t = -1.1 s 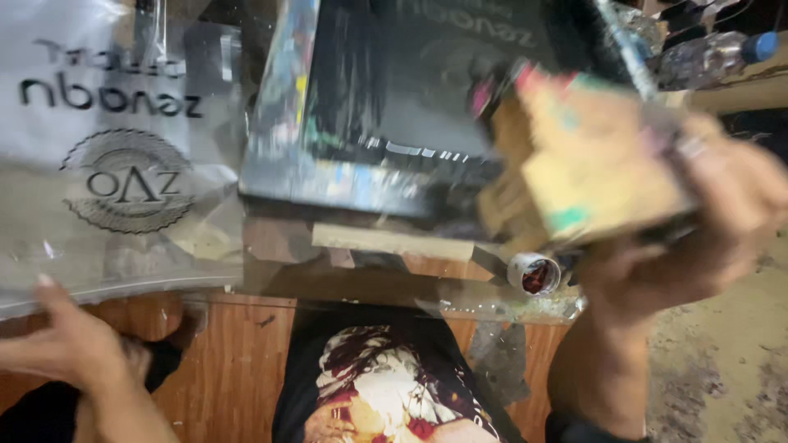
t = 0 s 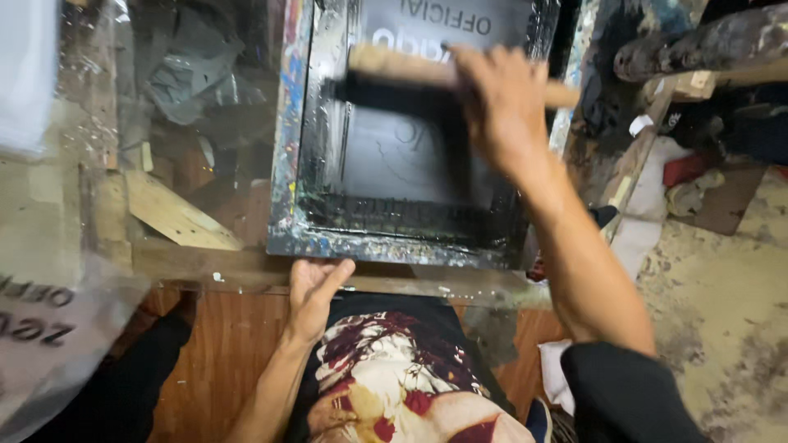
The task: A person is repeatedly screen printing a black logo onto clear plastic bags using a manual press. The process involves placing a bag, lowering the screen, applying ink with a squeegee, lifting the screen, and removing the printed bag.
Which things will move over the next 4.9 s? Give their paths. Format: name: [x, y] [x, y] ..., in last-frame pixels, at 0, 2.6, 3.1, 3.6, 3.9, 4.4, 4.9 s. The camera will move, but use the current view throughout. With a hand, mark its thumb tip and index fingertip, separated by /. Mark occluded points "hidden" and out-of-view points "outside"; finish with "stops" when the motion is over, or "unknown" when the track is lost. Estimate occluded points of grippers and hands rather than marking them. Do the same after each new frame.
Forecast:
wooden squeegee: [456, 79] hidden hidden [768, 81] [570, 242] [447, 232] [453, 65]
paint-splattered printing screen frame: [425, 105] hidden hidden [473, 81] [467, 104] [427, 95] [427, 87]
clear plastic bag with black logo: hidden [417, 127] [422, 150] [185, 170] [90, 157] [90, 157] hidden
left hand: [347, 275]/[322, 276] [332, 223]/[323, 218] [325, 236]/[325, 235] [62, 275]/[9, 274] [252, 290]/[221, 256] [348, 286]/[325, 252] [347, 284]/[325, 257]

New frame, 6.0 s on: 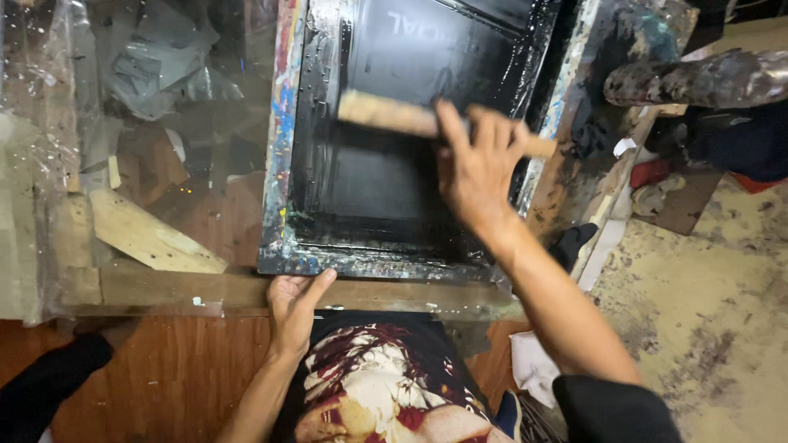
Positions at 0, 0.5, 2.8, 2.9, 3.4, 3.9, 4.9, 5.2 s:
wooden squeegee: [441, 127] outside hidden outside [535, 211] outside [557, 11] [564, 10]
paint-splattered printing screen frame: [419, 117] [422, 110] hidden [532, 174] [441, 117] [425, 109] [425, 114] [418, 115]
clear plastic bag with black logo: hidden hidden [105, 175] [90, 188] [70, 233] [70, 233] hidden hidden
left hand: [338, 278]/[327, 268] [336, 289]/[303, 328] outside outside [356, 345]/[327, 328] [348, 322]/[324, 310] [346, 315]/[322, 313] [346, 313]/[330, 299]
right hand: [445, 160]/[443, 115] [480, 36]/outside unknown

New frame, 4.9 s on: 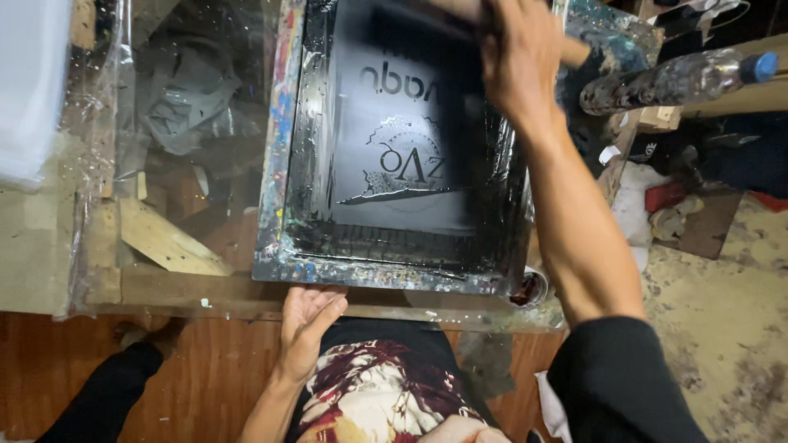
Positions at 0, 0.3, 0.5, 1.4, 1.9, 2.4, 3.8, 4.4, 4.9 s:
wooden squeegee: [505, 22] [519, 25] [451, 76] [405, 227] [424, 115] [436, 40] hidden hidden [542, 221]
paint-splattered printing screen frame: [409, 123] [402, 124] [405, 128] [412, 127] [406, 126] [406, 125] [476, 75] [468, 65] [430, 91]
clear plastic bag with black logo: hidden hidden hidden hidden hidden hidden [391, 177] [379, 193] [156, 219]
left hand: [341, 310]/[318, 309] [340, 307]/[325, 296] [341, 308]/[319, 306] [337, 289]/[327, 274] [337, 282]/[317, 311] [339, 290]/[316, 326] [312, 262]/[309, 254] [261, 264]/[252, 260] [33, 344]/outside
right hand: [491, 45]/[492, 12] [479, 31]/[490, 11] [460, 103]/[454, 58] [409, 240]/[404, 211] [440, 142]/[428, 96] [447, 59]/[439, 17] outside [784, 118]/[731, 130] [625, 247]/[676, 252]

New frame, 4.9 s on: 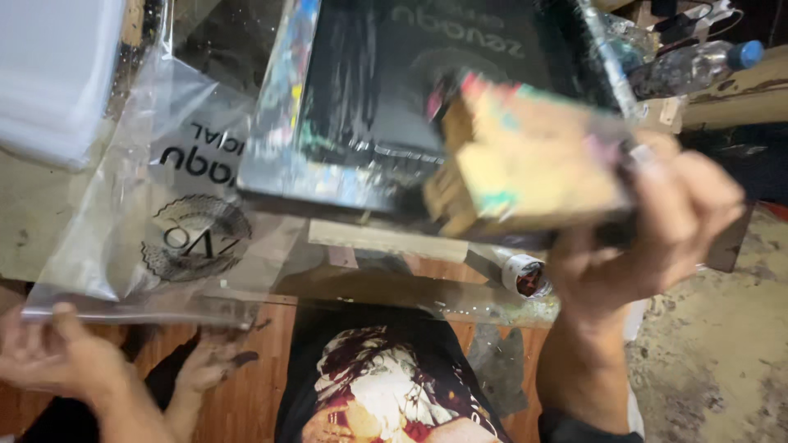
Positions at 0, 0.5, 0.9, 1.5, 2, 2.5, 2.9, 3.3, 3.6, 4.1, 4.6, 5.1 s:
wooden squeegee: [536, 160] [453, 237] [408, 252] [399, 255] [401, 255] [401, 253] [401, 251] [404, 253] [402, 253] [402, 255] [398, 259] [403, 252]
paint-splattered printing screen frame: [437, 80] [425, 113] [417, 106] stops
plastic bottle with blue cap: [689, 69] [689, 69] [689, 69] [663, 78] [587, 46] [506, 2] [558, 23] outside [571, 25] [556, 36] [691, 49] [686, 71]
clear plastic bag with black logo: [185, 203] [127, 331] hidden hidden hidden hidden hidden hidden hidden hidden hidden hidden
left hand: [69, 312]/[8, 354] [372, 292]/[358, 266] [360, 269]/[362, 257] [354, 262]/[357, 256] [357, 265]/[362, 261] [359, 263]/[362, 262] [360, 263]/[364, 263] [361, 263]/[365, 265] [360, 263]/[364, 265] [359, 267]/[366, 264] [353, 268]/[359, 266] [357, 260]/[357, 247]
right hand: [609, 180]/[648, 168] [462, 250]/[454, 240] [421, 271]/[406, 256] [628, 97]/[685, 97] [583, 87]/[618, 34] [508, 37]/outside [592, 38]/[575, 11] [516, 16]/outside [605, 44]/[587, 17] [546, 74]/[579, 23] [651, 59]/[729, 55] [654, 108]/[720, 110]

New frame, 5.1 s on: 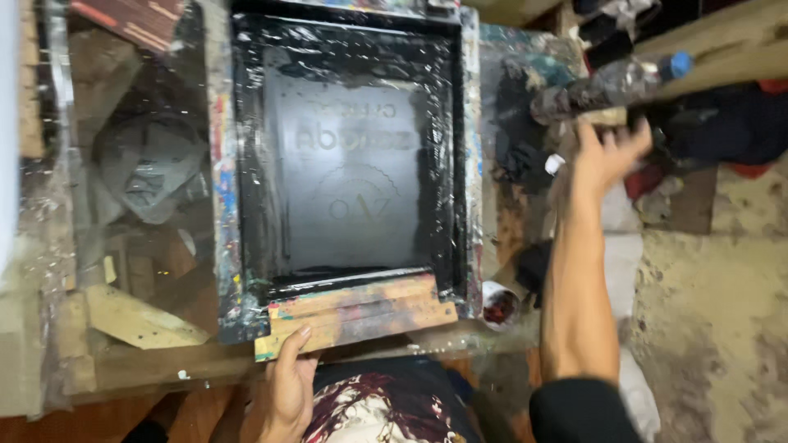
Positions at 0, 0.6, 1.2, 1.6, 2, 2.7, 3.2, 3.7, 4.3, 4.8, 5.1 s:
wooden squeegee: [356, 316] [354, 317] [359, 29] [366, 55] [349, 56] [371, 38] [371, 42] [358, 109] [371, 276] [413, 71] [355, 205]
left hand: [307, 336]/[308, 319] [290, 341]/[316, 323] [266, 355]/[297, 363] [273, 366]/[291, 374] [274, 370]/[293, 373] [277, 367]/[301, 350] [281, 364]/[300, 356] [281, 366]/[298, 359] [288, 363]/[303, 341] [288, 359]/[292, 368] [294, 346]/[281, 378]
right hand: [582, 128]/[643, 123] [376, 346]/[361, 326] [385, 60]/[378, 24] [393, 83]/[383, 52] [380, 82]/[372, 52] [384, 63]/[374, 33] [393, 65]/[382, 34] [389, 127]/[380, 99] [395, 291]/[389, 270] [384, 77]/[388, 67] [388, 220]/[370, 192]

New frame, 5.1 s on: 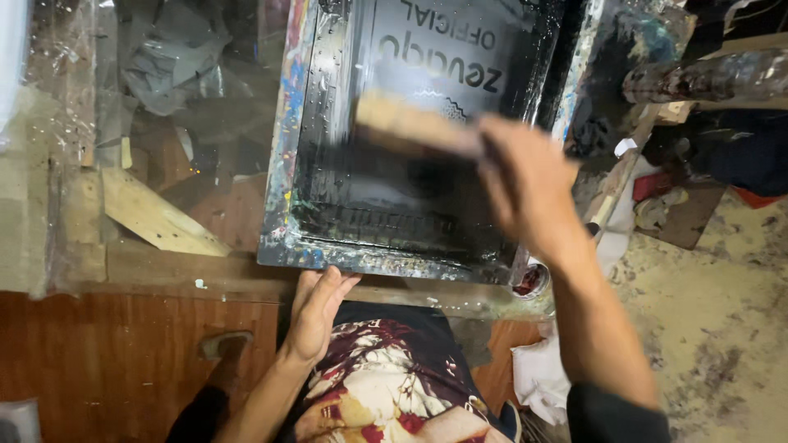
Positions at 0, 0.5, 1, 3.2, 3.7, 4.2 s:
wooden squeegee: [458, 140] [422, 207] [471, 26] hidden hidden hidden
paint-splattered printing screen frame: [425, 105] [422, 96] [427, 104] hidden hidden [555, 45]
clear plastic bag with black logo: hidden hidden hidden [424, 126] [221, 167] [2, 132]
left hand: [336, 277]/[316, 305] [327, 263]/[335, 266] [323, 267]/[309, 293] [346, 239]/[351, 231] outside outside
right hand: [490, 167]/[482, 130] [430, 231]/[427, 196] [476, 67]/[485, 11] unknown

